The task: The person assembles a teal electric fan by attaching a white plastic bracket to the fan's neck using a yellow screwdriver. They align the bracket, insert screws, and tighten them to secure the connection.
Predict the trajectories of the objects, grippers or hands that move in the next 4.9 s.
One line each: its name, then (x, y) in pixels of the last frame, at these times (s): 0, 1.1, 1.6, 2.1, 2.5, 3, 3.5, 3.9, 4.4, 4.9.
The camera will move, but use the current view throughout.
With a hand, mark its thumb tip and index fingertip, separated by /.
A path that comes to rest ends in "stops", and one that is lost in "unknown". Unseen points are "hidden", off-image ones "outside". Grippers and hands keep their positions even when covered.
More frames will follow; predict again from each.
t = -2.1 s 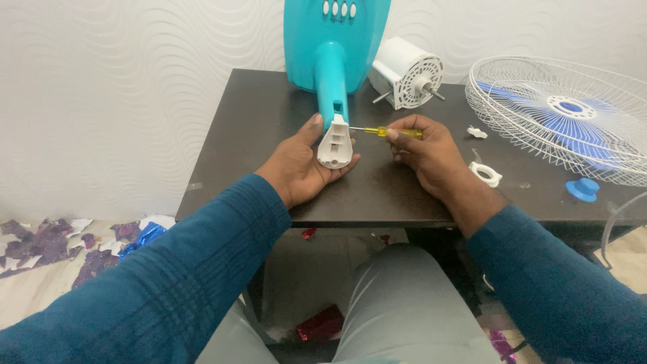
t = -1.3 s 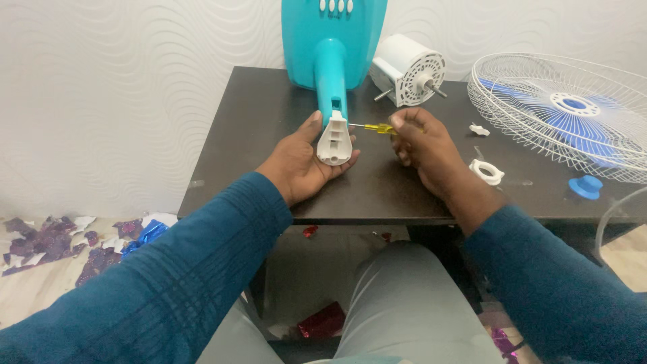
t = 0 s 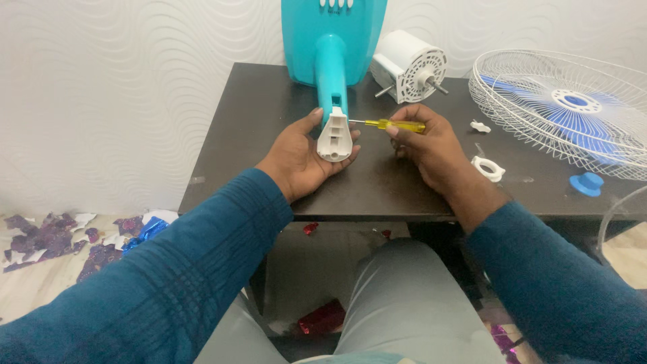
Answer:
teal fan base with white neck bracket: (331, 52) (333, 50) (331, 53) (328, 54) (325, 53) (325, 51) (322, 52) (313, 51) stops
yellow screwdriver: (385, 124) (382, 129) (374, 129) (364, 124) (361, 133) (358, 133) (340, 136) (327, 133) (332, 127) (320, 125)
left hand: (317, 112)/(337, 121) (316, 109)/(337, 118) (310, 97)/(309, 89) (305, 98)/(320, 110) (305, 95)/(318, 113) (303, 96)/(312, 110) (291, 95)/(300, 107) (284, 94)/(292, 105) stops
right hand: (390, 128)/(394, 122) (388, 129)/(388, 137) (375, 135)/(379, 129) (368, 127)/(373, 125) (367, 133)/(368, 140) (354, 140)/(366, 135) (336, 142)/(348, 135) (330, 136)/(340, 137) (319, 136)/(335, 128) (318, 130)/(333, 132)

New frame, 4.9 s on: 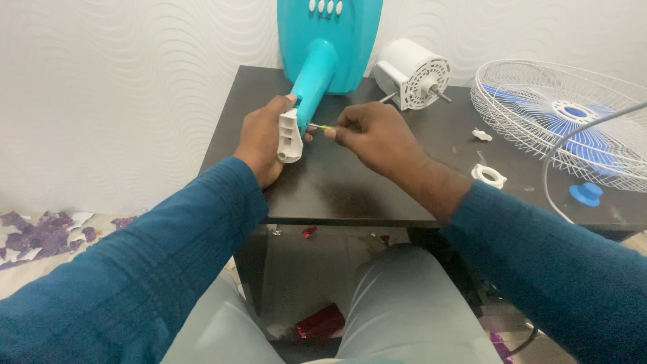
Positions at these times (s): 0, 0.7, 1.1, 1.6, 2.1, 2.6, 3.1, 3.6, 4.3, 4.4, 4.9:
yellow screwdriver: (329, 128) (334, 130) (335, 133) (341, 130) (337, 133) (339, 130) (332, 127) (337, 132) (328, 126) stops
left hand: (290, 97)/(301, 109) (289, 93)/(300, 106) (294, 98)/(301, 111) (291, 97)/(301, 109) (292, 97)/(302, 108) (288, 98)/(300, 109) (286, 97)/(298, 108) (281, 94)/(297, 106) (282, 95)/(294, 106) (282, 97)/(295, 108) (276, 90)/(297, 105)

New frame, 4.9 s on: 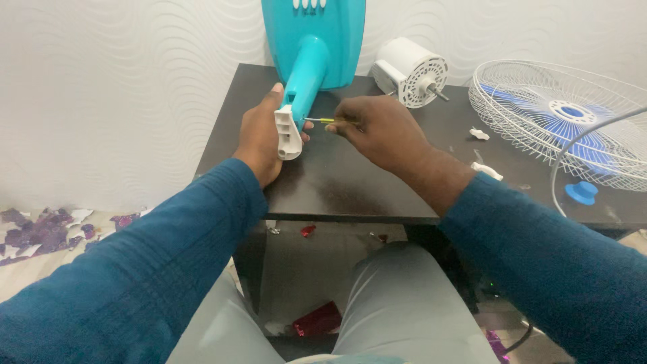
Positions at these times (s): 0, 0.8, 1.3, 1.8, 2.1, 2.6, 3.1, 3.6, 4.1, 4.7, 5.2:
teal fan base with white neck bracket: (311, 53) (315, 53) (317, 53) (316, 51) (316, 51) (318, 51) (321, 53) (326, 56) (326, 56) (334, 53) (332, 48)
yellow screwdriver: (332, 121) (331, 123) (326, 124) (333, 118) (328, 120) (328, 120) (329, 123) (335, 125) (343, 128) (445, 137) (462, 140)
left hand: (277, 87)/(297, 102) (277, 92)/(298, 104) (279, 93)/(297, 104) (277, 92)/(297, 102) (276, 94)/(297, 102) (279, 92)/(300, 103) (280, 94)/(299, 102) (284, 96)/(301, 102) (286, 86)/(307, 107) (321, 98)/(312, 98) (343, 135)/(302, 81)
right hand: (327, 129)/(341, 123) (330, 129)/(343, 129) (330, 124)/(343, 137) (331, 129)/(345, 122) (329, 128)/(343, 128) (330, 129)/(341, 133) (331, 125)/(345, 131) (336, 123)/(346, 133) (349, 132)/(358, 140) (451, 142)/(454, 137) (348, 83)/(335, 90)

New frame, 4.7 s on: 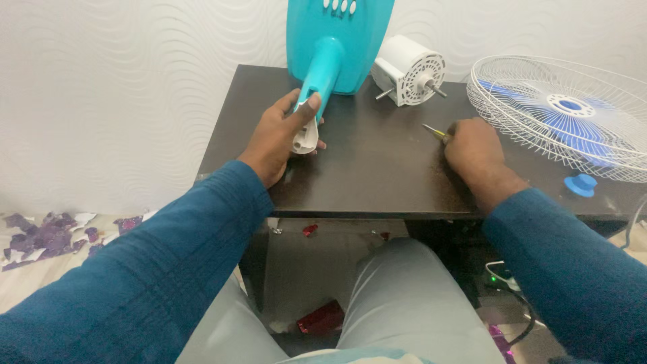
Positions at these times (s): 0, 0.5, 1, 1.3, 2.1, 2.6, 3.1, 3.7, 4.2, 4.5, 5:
teal fan base with white neck bracket: (329, 54) (327, 49) (321, 50) (324, 52) (321, 50) (313, 49) (294, 49) (287, 52) (293, 50) (308, 54) (306, 53)
yellow screwdriver: (441, 134) (457, 138) (457, 138) (457, 138) (457, 138) (457, 138) (457, 138) (440, 134) (428, 132) (359, 124) (336, 114)
left hand: (317, 99)/(308, 98) (340, 134)/(298, 81) (334, 145)/(303, 100) (329, 145)/(307, 96) (331, 147)/(309, 99) (341, 126)/(297, 87) (291, 84)/(319, 109) (285, 102)/(294, 110) (270, 97)/(288, 111) (267, 99)/(297, 111) (267, 99)/(301, 113)
right hand: (447, 139)/(450, 134) (344, 83)/(331, 90) (322, 87)/(317, 83) (321, 89)/(329, 76) (323, 90)/(329, 77) (333, 85)/(322, 84) (301, 92)/(310, 73) (389, 119)/(400, 103) (436, 135)/(438, 130) (364, 129)/(367, 121) (334, 123)/(339, 111)

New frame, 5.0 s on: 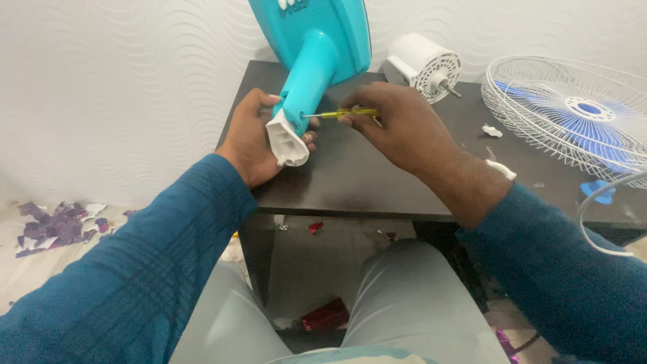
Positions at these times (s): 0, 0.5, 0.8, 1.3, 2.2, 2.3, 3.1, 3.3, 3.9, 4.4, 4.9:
yellow screwdriver: (344, 112) (326, 112) (317, 111) (321, 115) (319, 120) (319, 120) (367, 120) (422, 133) (443, 131) (447, 134) (447, 136)
left hand: (275, 97)/(309, 110) (284, 89)/(302, 106) (283, 91)/(301, 104) (290, 94)/(302, 111) (289, 91)/(302, 109) (289, 91)/(302, 109) (284, 87)/(298, 105) (281, 89)/(296, 102) (271, 79)/(297, 106) (270, 84)/(300, 106) (307, 111)/(293, 124)
right hand: (342, 122)/(347, 109) (332, 123)/(338, 109) (325, 118)/(334, 112) (329, 114)/(342, 119) (324, 125)/(341, 126) (328, 125)/(349, 132) (376, 123)/(375, 130) (426, 138)/(422, 123) (437, 143)/(443, 129) stops

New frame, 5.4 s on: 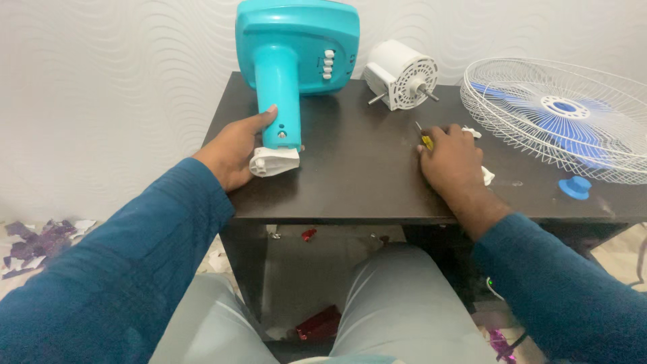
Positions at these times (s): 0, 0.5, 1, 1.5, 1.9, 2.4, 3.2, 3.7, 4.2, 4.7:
teal fan base with white neck bracket: (284, 63) (285, 64) (284, 64) (302, 55) (289, 54) (292, 64) (278, 60) (278, 58) stops
white wing-knob screw: (472, 132) (465, 127) (462, 127) (375, 110) (307, 131) (293, 134) (285, 128) stops
left hand: (273, 108)/(277, 124) (280, 117)/(287, 132) (287, 126)/(290, 128) (286, 126)/(294, 121) (281, 123)/(288, 124) (283, 121)/(295, 128) (276, 118)/(292, 127) stops
right hand: (420, 150)/(427, 135) (466, 135)/(462, 120) (466, 130)/(461, 127) (375, 110)/(369, 98) (308, 137)/(310, 128) (297, 137)/(296, 123) (285, 136)/(297, 130) (285, 121)/(296, 122) (290, 115)/(304, 137) (292, 115)/(299, 147)

